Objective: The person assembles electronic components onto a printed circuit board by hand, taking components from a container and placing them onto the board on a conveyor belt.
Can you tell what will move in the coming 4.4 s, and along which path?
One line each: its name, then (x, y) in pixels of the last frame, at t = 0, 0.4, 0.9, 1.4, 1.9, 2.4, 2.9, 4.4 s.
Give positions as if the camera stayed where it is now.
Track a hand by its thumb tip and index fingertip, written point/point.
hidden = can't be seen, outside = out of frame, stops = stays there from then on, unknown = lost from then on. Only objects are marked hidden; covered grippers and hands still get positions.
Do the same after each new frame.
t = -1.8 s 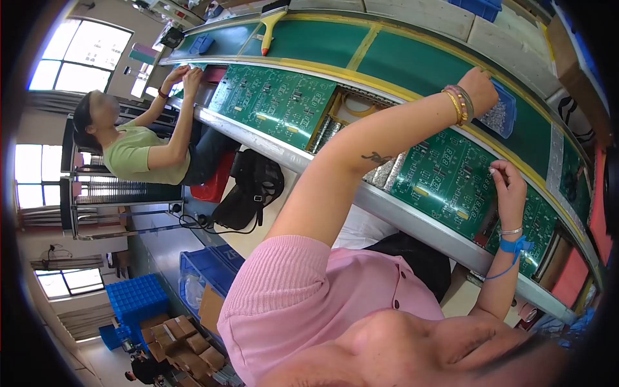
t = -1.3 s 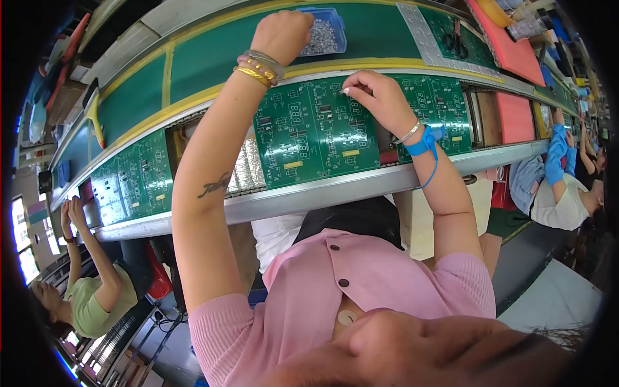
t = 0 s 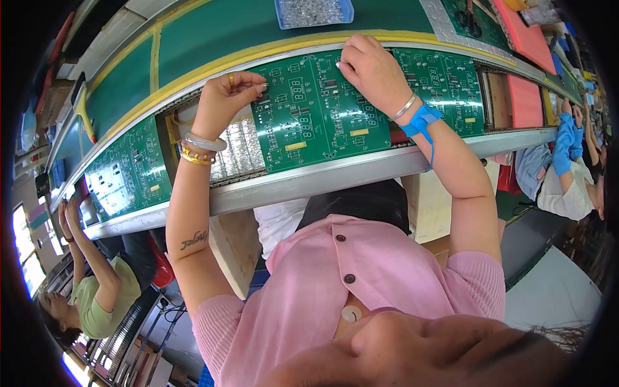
left hand: (261, 89)/(263, 80) (270, 84)/(267, 78) (280, 76)/(274, 74) (276, 77)/(273, 74) (278, 77)/(275, 74) (283, 70)/(279, 64) (308, 12)/(306, 13) (271, 78)/(263, 75)
right hand: (343, 67)/(349, 63) (335, 43)/(343, 38) (315, 2)/(319, 6) (335, 18)/(332, 14) (354, 41)/(354, 34) (362, 58)/(360, 51) (355, 65)/(357, 61) (323, 5)/(322, 7)

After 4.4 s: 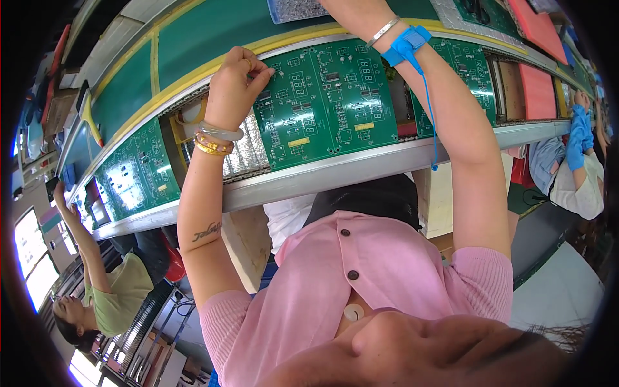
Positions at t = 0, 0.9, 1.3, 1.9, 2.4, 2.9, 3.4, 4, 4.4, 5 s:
left hand: (272, 73)/(263, 71) (307, 6)/(302, 3) (291, 4)/(293, 2) outside (301, 73)/(300, 65) (301, 87)/(296, 78) (306, 86)/(301, 79) (313, 7)/(307, 2) (309, 1)/outside (312, 26)/(310, 18)
right hand: outside (367, 50)/(362, 42) (381, 61)/(378, 56) (380, 72)/(386, 70) (373, 69)/(380, 63) outside/(312, 1) (311, 2)/(320, 4) (391, 80)/(386, 74) (385, 86)/(386, 80) (390, 89)/(382, 81)

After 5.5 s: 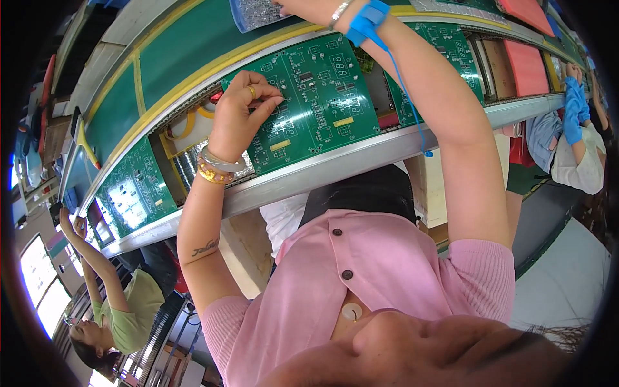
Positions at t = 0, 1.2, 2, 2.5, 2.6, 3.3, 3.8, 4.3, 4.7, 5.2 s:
left hand: (278, 102)/(278, 93) (263, 9)/(261, 9) (263, 61)/(265, 52) (259, 104)/(259, 96) (256, 107)/(255, 99) (265, 109)/(261, 101) (264, 108)/(261, 101) (265, 96)/(263, 84) (260, 13)/(255, 14) (248, 50)/(251, 40)
right hand: (280, 2)/(287, 2) (333, 83)/(328, 77) (330, 86)/(330, 82) (325, 87)/(327, 82) (324, 87)/(328, 82) (270, 2)/(278, 5) (279, 27)/(283, 22) (338, 76)/(337, 71) (339, 80)/(339, 75) (340, 83)/(338, 79)

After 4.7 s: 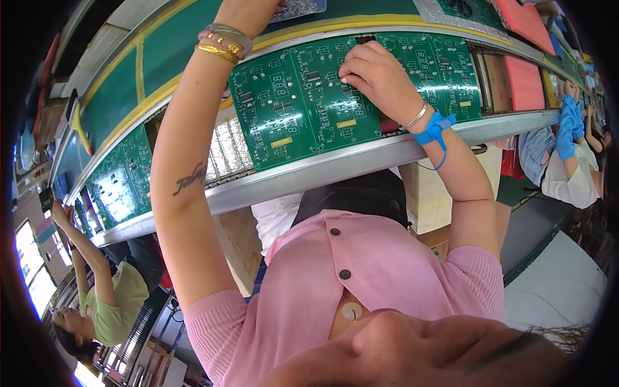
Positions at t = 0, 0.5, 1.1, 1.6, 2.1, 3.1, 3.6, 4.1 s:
green printed circuit board: (307, 100) (307, 100) (307, 100) (307, 100) (310, 94) (442, 76) stops
green printed circuit board: (131, 172) (131, 172) (131, 172) (131, 172) (131, 172) (286, 107) (294, 104) (294, 104)
left hand: (275, 6)/(270, 7) (261, 41)/(264, 32) (259, 103)/(256, 94) (261, 103)/(259, 94) (199, 95)/(187, 82) (258, 107)/(250, 86) (285, 5)/(284, 2) outside
right hand: (347, 81)/(347, 76) (347, 85)/(346, 80) outside/(313, 1) outside (257, 185)/(251, 173) (407, 117)/(409, 114) (349, 48)/(348, 44) (343, 45)/(345, 40)

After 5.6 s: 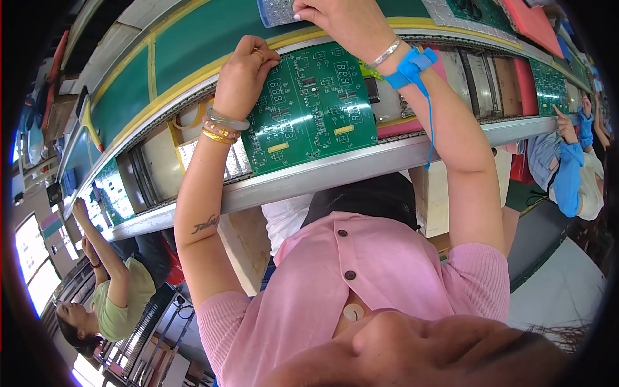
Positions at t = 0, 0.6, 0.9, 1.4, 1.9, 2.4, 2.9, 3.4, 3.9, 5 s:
left hand: (275, 62)/(275, 57) (290, 3)/(287, 4) outside/(288, 2) (256, 44)/(256, 38) (248, 82)/(253, 73) (269, 74)/(264, 69) (273, 76)/(268, 70) (289, 7)/(289, 6) outside (255, 77)/(258, 69)
right hand: (303, 16)/(311, 11) (328, 60)/(328, 55) (327, 61)/(325, 56) (328, 63)/(322, 58) (326, 56)/(320, 52) outside/(304, 1) (307, 22)/(308, 16) (346, 57)/(347, 53) (347, 58)/(347, 54) outside/(307, 0)

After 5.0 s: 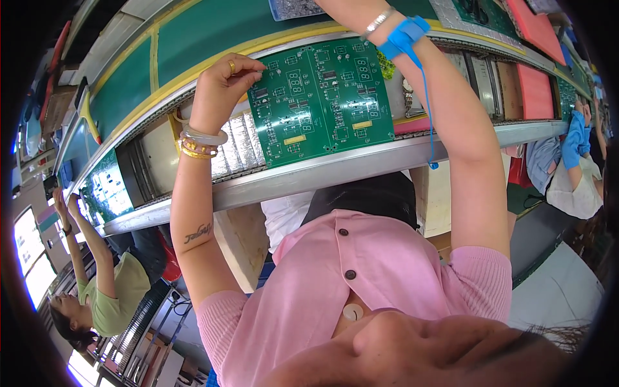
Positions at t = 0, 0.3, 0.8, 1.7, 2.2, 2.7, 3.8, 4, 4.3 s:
left hand: (258, 73)/(262, 65) (259, 76)/(261, 70) (266, 74)/(260, 68) (293, 3)/(290, 1) (303, 4)/(298, 2) (290, 47)/(293, 38) (295, 84)/(295, 77) (297, 84)/(297, 77) (301, 85)/(300, 77)
right hand: outside (333, 31)/(334, 25) (348, 42)/(348, 35) (381, 67)/(380, 60) (376, 72)/(374, 66) (377, 73)/(372, 67) outside outside/(296, 2) outside

